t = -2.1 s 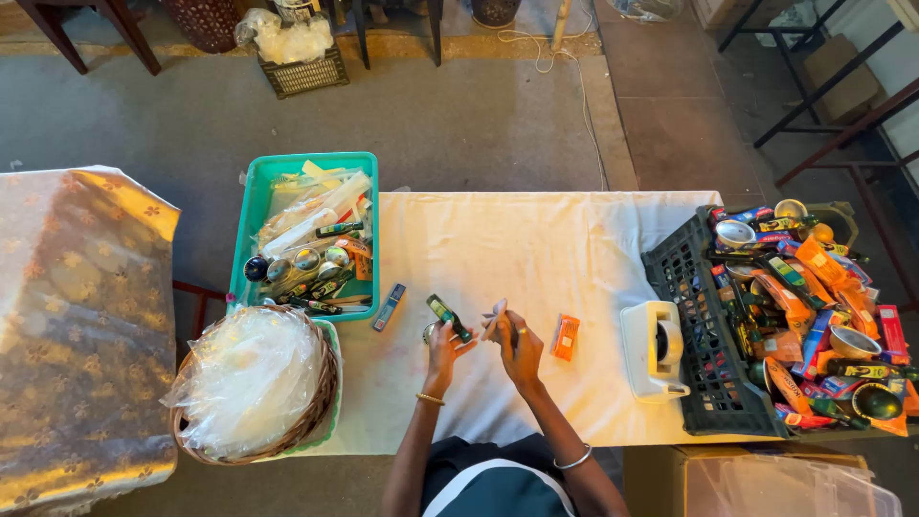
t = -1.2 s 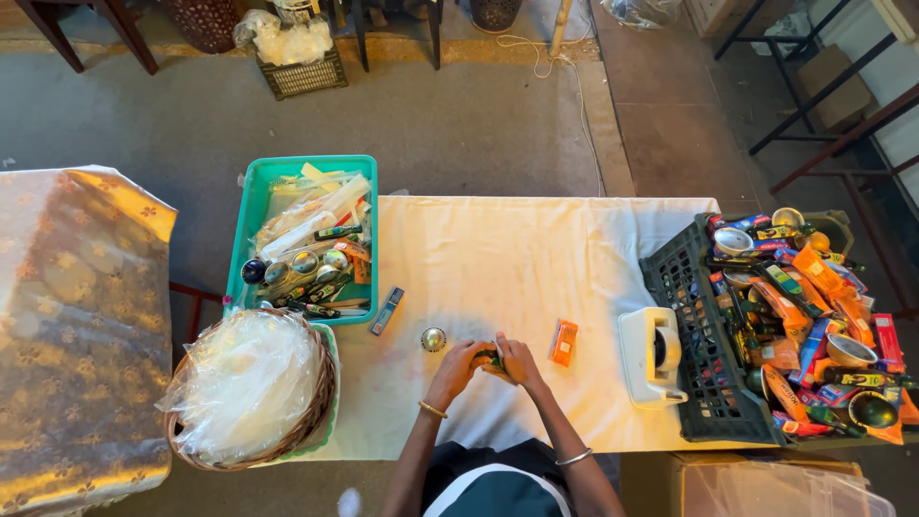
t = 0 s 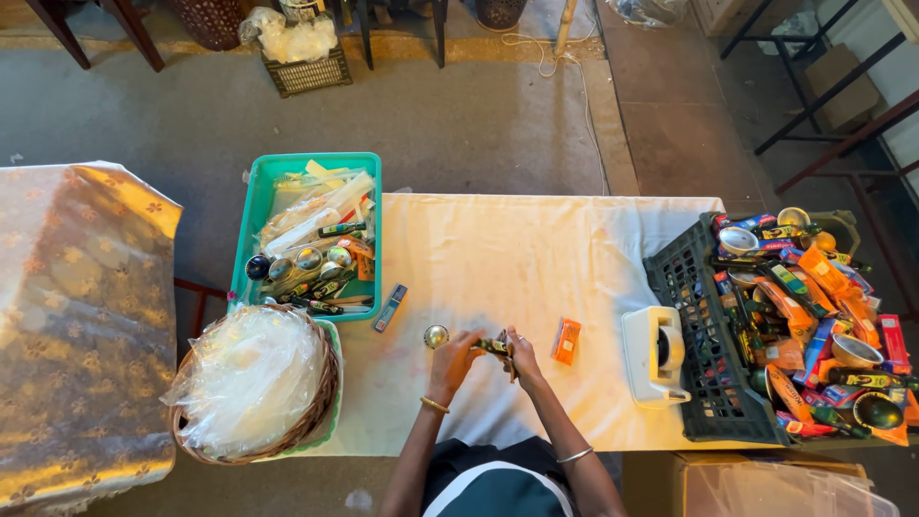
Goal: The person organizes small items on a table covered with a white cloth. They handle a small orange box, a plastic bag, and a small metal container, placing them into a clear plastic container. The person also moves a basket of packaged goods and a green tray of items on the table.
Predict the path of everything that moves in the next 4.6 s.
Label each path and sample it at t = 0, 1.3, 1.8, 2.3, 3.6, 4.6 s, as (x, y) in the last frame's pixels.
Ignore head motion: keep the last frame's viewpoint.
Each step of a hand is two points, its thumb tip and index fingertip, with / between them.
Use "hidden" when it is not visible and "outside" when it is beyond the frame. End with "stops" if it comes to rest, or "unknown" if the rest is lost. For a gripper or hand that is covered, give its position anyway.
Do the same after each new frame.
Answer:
dark green bottle-shaped piece: (490, 346) (486, 347) (479, 352) (487, 349) (396, 327) (396, 327)
small orange box: (566, 340) (566, 340) (566, 340) (566, 340) (472, 357) (468, 348)
brown sandpaper sheet: (508, 359) (493, 341) (496, 351) (507, 356) (488, 362) (484, 327)
left hand: (484, 352)/(484, 331) (482, 346)/(483, 343) (479, 348)/(477, 348) (479, 353)/(482, 340) (468, 346)/(461, 340) (459, 324)/(484, 331)
right hand: (512, 324)/(499, 342) (490, 339)/(490, 338) (493, 340)/(500, 348) (516, 323)/(503, 336) (479, 365)/(481, 349) (478, 331)/(480, 313)

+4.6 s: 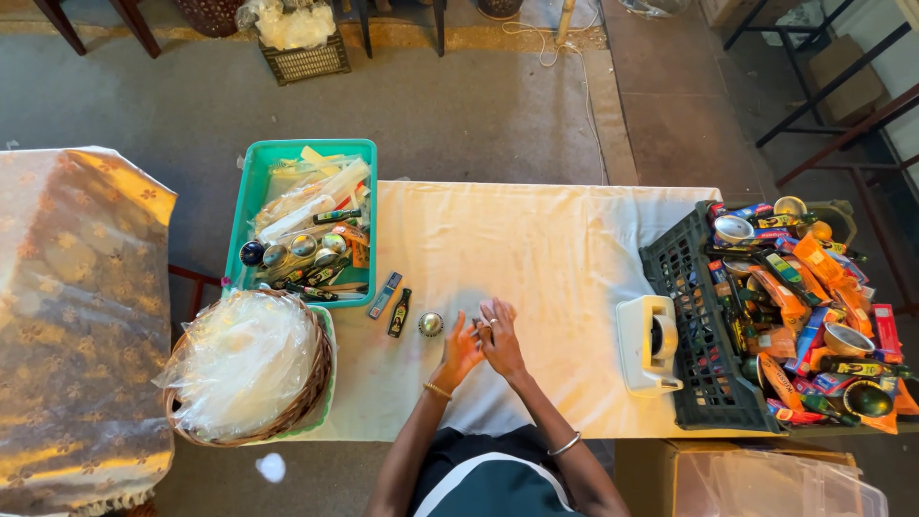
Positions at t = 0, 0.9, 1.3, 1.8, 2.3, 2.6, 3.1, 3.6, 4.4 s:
small orange box: (471, 339) (472, 307) (477, 344) (481, 347) (470, 339) (462, 326) (456, 309) (478, 340) (465, 346)
brown sandpaper sheet: (487, 319) (469, 318) (487, 325) (502, 318) (493, 313) (479, 311) (464, 316) (489, 320) (472, 323)
left hand: (462, 315)/(486, 323) (453, 308)/(469, 304) (477, 316)/(488, 321) (485, 336)/(493, 328) (462, 313)/(486, 315) (448, 307)/(475, 305) (423, 309)/(463, 305) (488, 332)/(491, 322) (450, 318)/(472, 323)
right hand: (481, 322)/(483, 304) (464, 341)/(457, 317) (488, 331)/(488, 310) (515, 312)/(503, 308) (507, 319)/(500, 304) (464, 347)/(463, 321) (459, 348)/(452, 329) (501, 321)/(497, 301) (481, 330)/(474, 312)

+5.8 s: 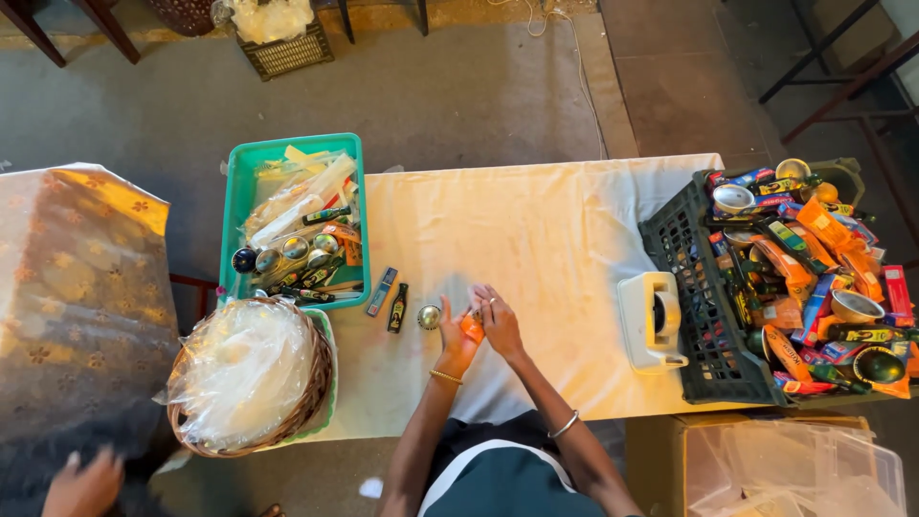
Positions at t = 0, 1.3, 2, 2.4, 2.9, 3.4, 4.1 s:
small orange box: (471, 329) (480, 327) (471, 295) (469, 301) (468, 336) (464, 330) hidden
brown sandpaper sheet: (478, 303) (489, 311) (471, 305) (456, 320) (477, 315) (471, 302) (468, 307)
left hand: (443, 296)/(483, 295) (480, 303)/(490, 311) (439, 296)/(470, 291) (426, 297)/(468, 296) (472, 308)/(480, 311) (448, 300)/(465, 312) (459, 302)/(465, 307)
right hand: (486, 299)/(479, 289) (483, 305)/(489, 296) (463, 332)/(460, 306) (454, 344)/(442, 321) (476, 319)/(477, 308) (474, 314)/(473, 294) (465, 326)/(465, 301)

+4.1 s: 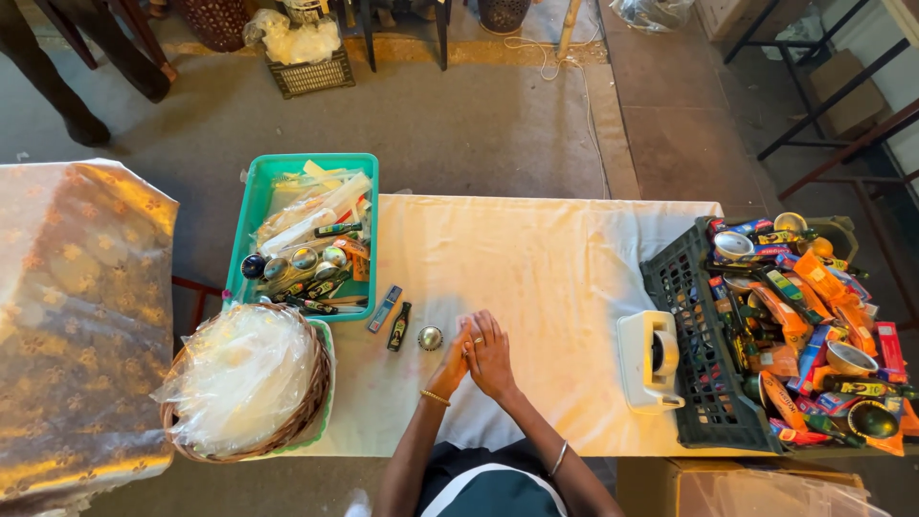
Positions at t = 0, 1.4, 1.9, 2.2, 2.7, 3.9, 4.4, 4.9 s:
small orange box: hidden hidden (464, 354) (468, 345) (454, 315) hidden (475, 347) (472, 347)
left hand: (460, 320)/(466, 326) (444, 324)/(454, 315) (452, 323)/(472, 331) (453, 323)/(471, 324) (450, 328)/(449, 313) (468, 327)/(466, 344) (474, 329)/(480, 322) (460, 329)/(470, 323)
right hand: (467, 344)/(468, 319) (456, 357)/(449, 331) (474, 339)/(475, 318) (477, 341)/(479, 313) (466, 354)/(462, 330) (469, 346)/(474, 317) (474, 345)/(491, 314) (457, 360)/(454, 332)

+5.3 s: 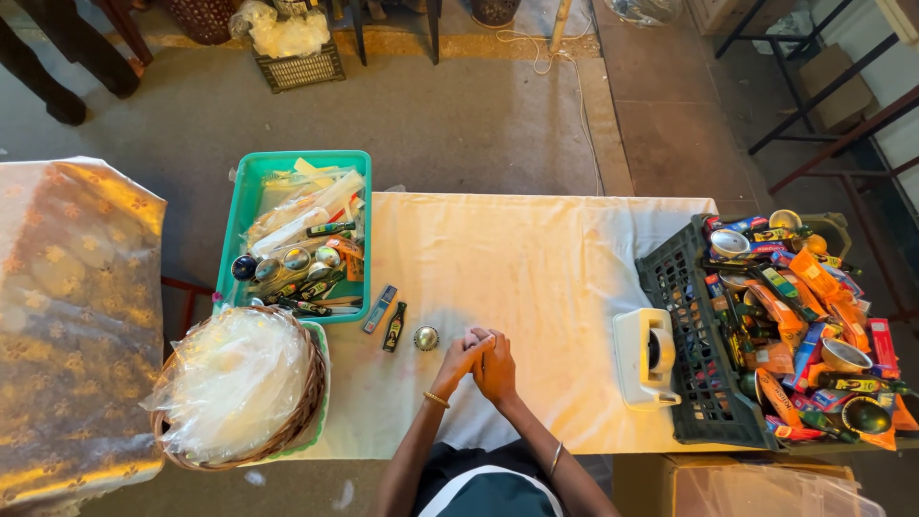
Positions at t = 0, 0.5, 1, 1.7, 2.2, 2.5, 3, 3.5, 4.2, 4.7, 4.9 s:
small orange box: (468, 344) (464, 344) (410, 317) (409, 331) stops
brown sandpaper sheet: (481, 342) (504, 349) (582, 345) (583, 355) stops
clear plastic bag: hidden hidden hidden hidden hidden hidden hidden (218, 393) (457, 314) (473, 328) (472, 335)
left hand: (488, 338)/(482, 353) (473, 345)/(471, 341) (422, 323)/(409, 306) unknown
right hand: (474, 350)/(475, 329) (509, 336)/(511, 345) (561, 346)/(579, 334) (526, 369)/(537, 347) (524, 375)/(534, 349) (529, 379)/(538, 353) (534, 370)/(541, 346) (535, 359)/(545, 343) (514, 312)/(497, 308) (507, 328)/(506, 309) (489, 332)/(492, 331)

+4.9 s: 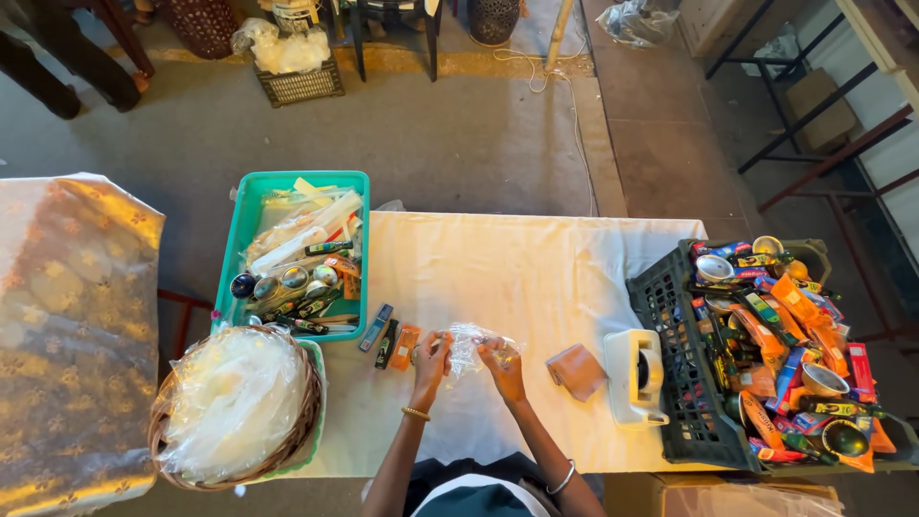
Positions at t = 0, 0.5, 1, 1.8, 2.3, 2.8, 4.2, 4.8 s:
clear plastic bag: (468, 349) (458, 344) (444, 402) (468, 405) (480, 385) (479, 387) (481, 356) (476, 337)
left hand: (448, 334)/(452, 341) (422, 334)/(420, 337) (439, 345)/(452, 353) (471, 359)/(460, 348) (473, 369)/(462, 374) (466, 362)/(456, 354) (461, 341)/(464, 359) (461, 345)/(461, 351)
right hand: (486, 346)/(488, 346) (490, 343)/(501, 343) (451, 393)/(450, 375) (467, 374)/(470, 364) (501, 342)/(507, 347) (495, 347)/(502, 353) (511, 336)/(502, 349) (483, 356)/(484, 357)

